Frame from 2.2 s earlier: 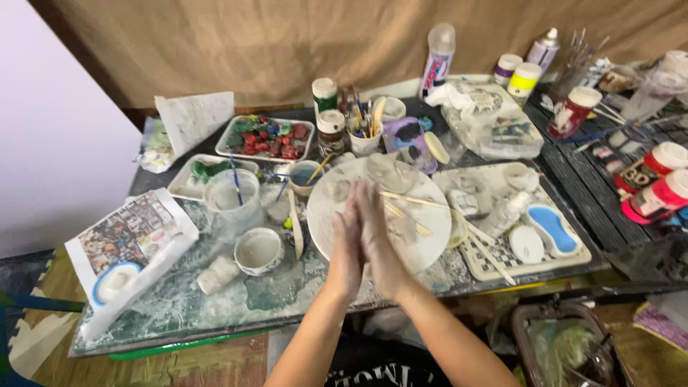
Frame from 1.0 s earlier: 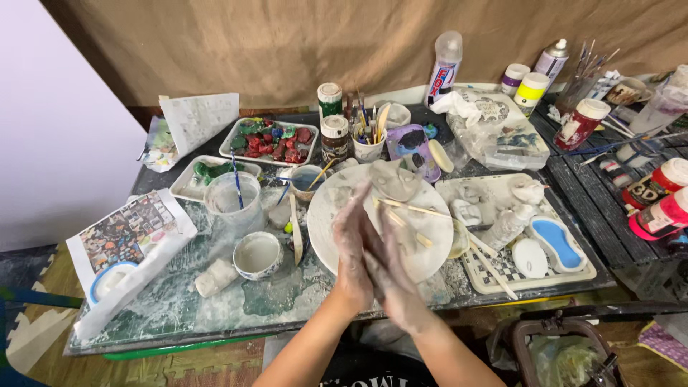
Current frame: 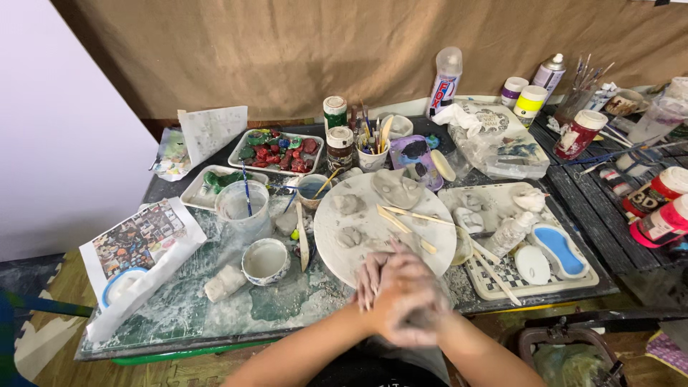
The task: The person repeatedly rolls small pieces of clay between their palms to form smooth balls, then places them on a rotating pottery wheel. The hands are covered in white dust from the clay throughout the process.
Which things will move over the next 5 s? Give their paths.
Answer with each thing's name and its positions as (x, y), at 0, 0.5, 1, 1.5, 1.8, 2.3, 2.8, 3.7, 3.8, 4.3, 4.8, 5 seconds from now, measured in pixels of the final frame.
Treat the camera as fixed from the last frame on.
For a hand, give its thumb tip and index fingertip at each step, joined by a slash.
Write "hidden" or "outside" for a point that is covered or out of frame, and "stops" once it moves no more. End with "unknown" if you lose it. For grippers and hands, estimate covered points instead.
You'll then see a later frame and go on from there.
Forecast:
small gray clay ball: hidden hidden hidden (362, 282) (366, 287) (382, 291) (380, 284) (385, 282) (386, 280) (384, 270) (385, 274) (383, 275)
left hand: (437, 347)/(443, 309) (433, 365)/(453, 324) (421, 330)/(417, 271) (300, 257)/(317, 209) (369, 282)/(379, 256) (389, 301)/(395, 275) (368, 270)/(387, 255) (373, 263)/(383, 256) (369, 262)/(381, 258) (359, 268)/(383, 259) (382, 271)/(397, 265) (379, 269)/(395, 263)
right hand: (430, 266)/(386, 277) (429, 278)/(392, 275) (409, 244)/(381, 238) (365, 297)/(366, 270) (379, 298)/(381, 274) (387, 296)/(388, 287) (391, 285)/(387, 265) (399, 269)/(392, 255) (407, 268)/(414, 240) (390, 267)/(385, 248) (388, 275)/(391, 266) (385, 270)/(389, 260)

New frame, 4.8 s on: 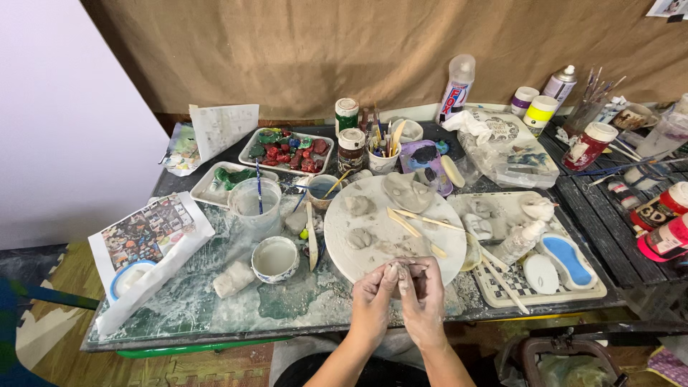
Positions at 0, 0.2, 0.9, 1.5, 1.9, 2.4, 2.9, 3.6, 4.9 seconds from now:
small gray clay ball: (397, 273) (395, 275) (404, 276) (409, 278) (413, 279) (409, 279) (409, 275) (306, 264) (279, 259)
left hand: (394, 270)/(409, 266) (392, 268)/(406, 263) (400, 273)/(411, 265) (393, 271)/(410, 258) (375, 281)/(412, 264) (401, 276)/(414, 260) (401, 270)/(413, 263) (291, 252)/(316, 243) (257, 261)/(282, 235)
right hand: (399, 275)/(403, 266) (397, 269)/(400, 260) (409, 281)/(403, 272) (406, 282)/(396, 272) (409, 285)/(399, 274) (409, 286)/(396, 278) (413, 272)/(396, 274) (307, 284)/(323, 264) (300, 307)/(271, 261)

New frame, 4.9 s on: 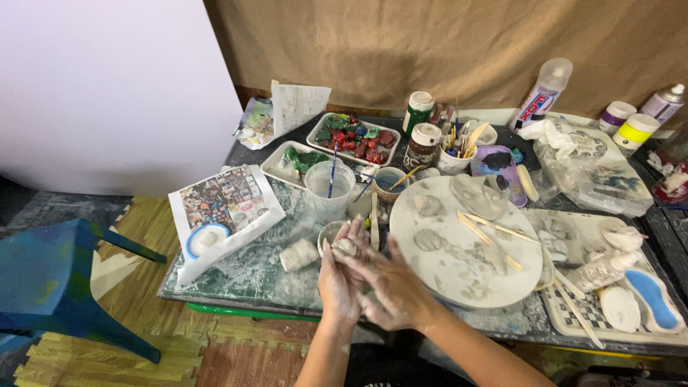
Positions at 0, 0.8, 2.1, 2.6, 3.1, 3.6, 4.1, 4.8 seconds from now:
small gray clay ball: (345, 248) (333, 248) (344, 252) (403, 261) (413, 262) (418, 262) (418, 263) (387, 258)
left hand: (324, 247)/(350, 225) (310, 247)/(338, 224) (323, 245)/(349, 222) (393, 256)/(400, 245) (403, 262)/(408, 252) (407, 264)/(412, 249) (407, 259)/(409, 253) (369, 249)/(389, 238)
right hand: (363, 300)/(342, 250) (351, 295)/(335, 259) (370, 284)/(363, 260) (409, 269)/(408, 264) (418, 269)/(418, 265) (427, 263)/(426, 260) (426, 273)/(420, 284) (402, 267)/(400, 263)

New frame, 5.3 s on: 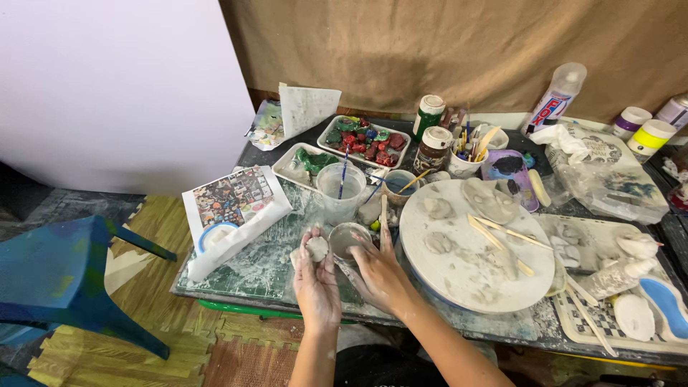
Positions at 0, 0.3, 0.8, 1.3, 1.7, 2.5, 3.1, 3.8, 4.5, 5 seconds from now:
small gray clay ball: (317, 248) (328, 249) (345, 249) (353, 250) (348, 251) (335, 250) (332, 248) (358, 255) (399, 273) (415, 278)
left hand: (301, 252)/(309, 234) (310, 254)/(321, 234) (328, 255)/(340, 235) (332, 258)/(349, 237) (328, 261)/(346, 243) (313, 261)/(329, 238) (315, 255)/(327, 235) (345, 253)/(355, 234) (392, 270)/(395, 262) (409, 275)/(410, 264)
right hand: (357, 269)/(353, 251) (361, 260)/(367, 251) (359, 294)/(351, 263) (360, 282)/(364, 268) (365, 304)/(361, 279) (359, 259)/(366, 251) (345, 295)/(354, 281) (381, 264)/(375, 259) (409, 281)/(407, 275) (422, 274)/(412, 275)

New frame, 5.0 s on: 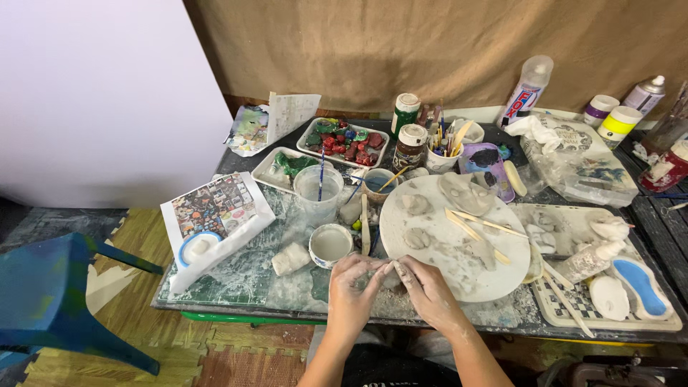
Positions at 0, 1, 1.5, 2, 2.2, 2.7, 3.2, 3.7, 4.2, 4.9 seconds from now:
small gray clay ball: (391, 273) (457, 271) (440, 244) (442, 244) (445, 245) (450, 249) stops
left hand: (385, 270)/(385, 260) (397, 271)/(399, 257) (409, 254)/(410, 228) (424, 265)/(427, 238) (429, 267)/(432, 239) (430, 271)/(432, 239) (431, 273)/(433, 239) (408, 265)/(409, 235) (417, 272)/(413, 237) (418, 276)/(413, 238)
right hand: (398, 269)/(390, 271) (466, 279)/(463, 262) (444, 239)/(442, 235) (440, 239)/(443, 237) (446, 239)/(453, 236) (453, 252)/(453, 240) (450, 264)/(453, 241) (441, 271)/(454, 235) (436, 285)/(449, 246) (438, 280)/(456, 237)

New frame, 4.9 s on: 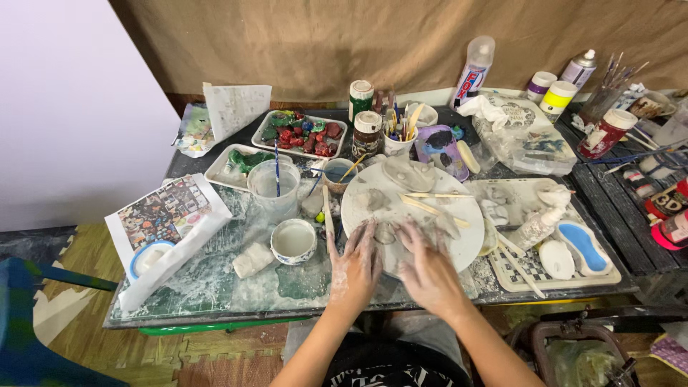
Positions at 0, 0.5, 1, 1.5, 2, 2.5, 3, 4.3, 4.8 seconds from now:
left hand: (381, 258)/(371, 222) (382, 257)/(372, 224) (386, 258)/(376, 227) (387, 257)/(374, 223) (387, 261)/(374, 226) (387, 260)/(375, 226) (387, 263)/(371, 225) (389, 264)/(372, 225) (385, 267)/(381, 235)
right hand: (399, 260)/(412, 216) (413, 251)/(419, 215) (417, 247)/(427, 210) (410, 261)/(423, 218) (404, 262)/(415, 218) (409, 258)/(420, 214) (437, 239)/(440, 215) (427, 266)/(437, 228) (390, 262)/(394, 220)

